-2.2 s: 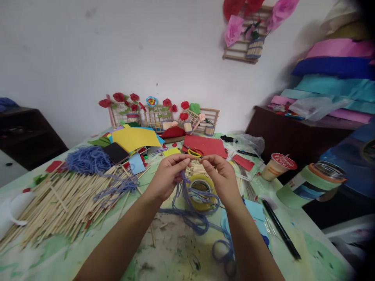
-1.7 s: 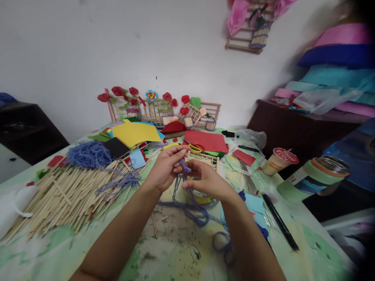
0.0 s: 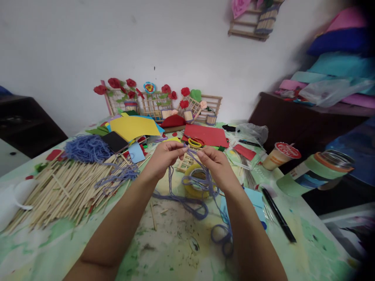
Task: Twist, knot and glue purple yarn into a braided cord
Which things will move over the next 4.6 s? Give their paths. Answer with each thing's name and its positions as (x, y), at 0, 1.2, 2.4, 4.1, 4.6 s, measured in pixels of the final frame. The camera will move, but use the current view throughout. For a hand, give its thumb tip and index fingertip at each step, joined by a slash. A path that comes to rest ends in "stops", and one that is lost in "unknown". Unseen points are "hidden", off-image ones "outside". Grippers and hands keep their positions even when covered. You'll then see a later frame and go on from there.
long purple yarn strands: (205, 178) (203, 154) (181, 179) (215, 175) (207, 176)
left hand: (190, 149)/(188, 152) (108, 121)/(106, 123) (199, 158)/(198, 154) (202, 223)/(201, 211) (207, 166)/(208, 152)
right hand: (197, 152)/(205, 165) (289, 136)/(277, 146) (194, 158)/(190, 155) (223, 143)/(220, 144) (216, 145)/(212, 145)

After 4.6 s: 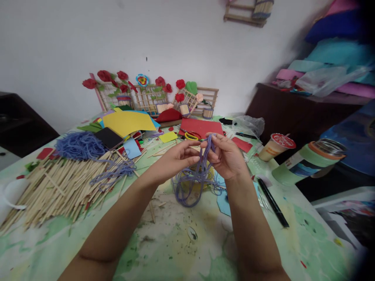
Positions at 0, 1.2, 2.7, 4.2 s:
long purple yarn strands: (203, 168) (230, 163) (218, 159) (227, 160)
left hand: (202, 158)/(204, 144) (122, 132)/(119, 134) (213, 174)/(214, 157) (171, 157)/(173, 154)
right hand: (211, 136)/(207, 136) (273, 126)/(273, 126) (233, 128)/(233, 129) (247, 126)/(248, 129)

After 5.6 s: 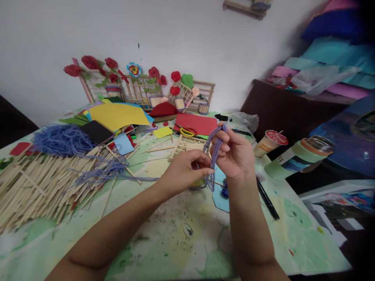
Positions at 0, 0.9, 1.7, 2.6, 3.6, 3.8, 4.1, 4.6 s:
long purple yarn strands: (213, 158) (227, 157) (208, 166) (204, 169) (198, 175) (207, 173) (201, 172) (198, 177)
left hand: (214, 171)/(211, 168) (163, 127)/(160, 127) (195, 146)/(197, 146) (192, 143)/(193, 142) (196, 148)/(201, 139) (193, 145)/(196, 136) (192, 144)/(195, 136) (193, 149)/(201, 141)
right hand: (223, 126)/(224, 125) (252, 119)/(248, 121) (208, 139)/(200, 138) (202, 139)/(198, 142) (201, 140)/(194, 146) (213, 133)/(207, 134) (201, 135)/(196, 134) (197, 139)/(193, 146)

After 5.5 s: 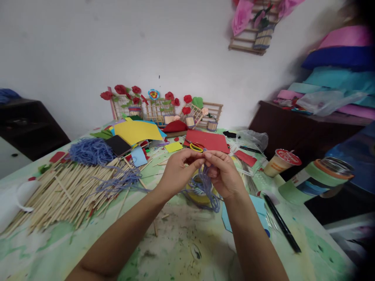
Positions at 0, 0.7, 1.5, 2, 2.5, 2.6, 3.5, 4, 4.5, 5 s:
long purple yarn strands: (206, 184) (204, 185) (205, 182) (208, 181) (205, 183) (205, 184) (206, 184) (201, 187) stops
left hand: (204, 160)/(203, 159) (201, 155)/(204, 155) (191, 149)/(190, 156) (118, 121)/(135, 124) (200, 158)/(202, 156) (200, 158)/(201, 159) (193, 152)/(194, 155) (199, 158)/(203, 157) (198, 157)/(202, 158) (194, 159)/(197, 160)
right hand: (206, 154)/(204, 155) (204, 154)/(201, 157) (211, 152)/(201, 154) (215, 151)/(204, 154) (210, 154)/(201, 158) (208, 153)/(200, 159) (214, 148)/(201, 154) (204, 151)/(198, 163) (201, 152)/(196, 163) (199, 155)/(195, 166)

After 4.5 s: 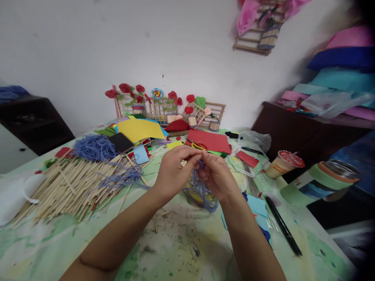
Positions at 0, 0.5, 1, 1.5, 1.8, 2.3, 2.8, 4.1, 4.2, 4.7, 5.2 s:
long purple yarn strands: (200, 185) (201, 187) (198, 186) (198, 186) (199, 187) (201, 185) (200, 185) (206, 184) (207, 184) (209, 184) (209, 190)
left hand: (200, 155)/(203, 156) (196, 156)/(199, 158) (197, 152)/(200, 153) (197, 154)/(201, 155) (194, 154)/(196, 156) (198, 150)/(197, 151) (200, 155)/(204, 155) (197, 150)/(196, 154) (200, 152)/(198, 156) (201, 155)/(200, 159) (202, 156)/(204, 162)
right hand: (203, 150)/(197, 161) (200, 153)/(196, 164) (202, 152)/(193, 160) (201, 151)/(193, 161) (199, 154)/(192, 162) (206, 151)/(196, 158) (205, 152)/(198, 164) (200, 153)/(199, 153) (200, 153)/(199, 150) (201, 154)/(200, 150) (205, 154)/(200, 153)

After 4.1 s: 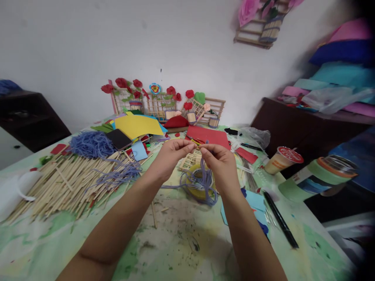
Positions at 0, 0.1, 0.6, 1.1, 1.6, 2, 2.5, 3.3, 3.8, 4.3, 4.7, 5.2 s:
long purple yarn strands: (206, 180) (206, 179) (209, 179) (209, 186) (211, 182) (211, 181) (209, 186) (206, 190) (213, 181) (209, 185) (205, 187) (215, 178)
left hand: (197, 146)/(195, 150) (199, 148)/(198, 152) (200, 150)/(200, 155) (202, 151)/(203, 158) (201, 149)/(203, 149) (194, 143)/(203, 146) (191, 138)/(204, 146) (210, 157)/(213, 152) (192, 142)/(201, 143) (199, 149)/(203, 146) (200, 154)/(207, 150) (196, 148)/(202, 144)
right hand: (200, 149)/(198, 148) (200, 148)/(198, 146) (200, 149)/(199, 145) (204, 149)/(200, 149) (205, 147)/(201, 147) (207, 147)/(205, 149) (208, 147)/(204, 146) (208, 149)/(203, 151) (216, 146)/(213, 149) (207, 148)/(202, 148) (207, 150)/(201, 151) (215, 148)/(213, 151)

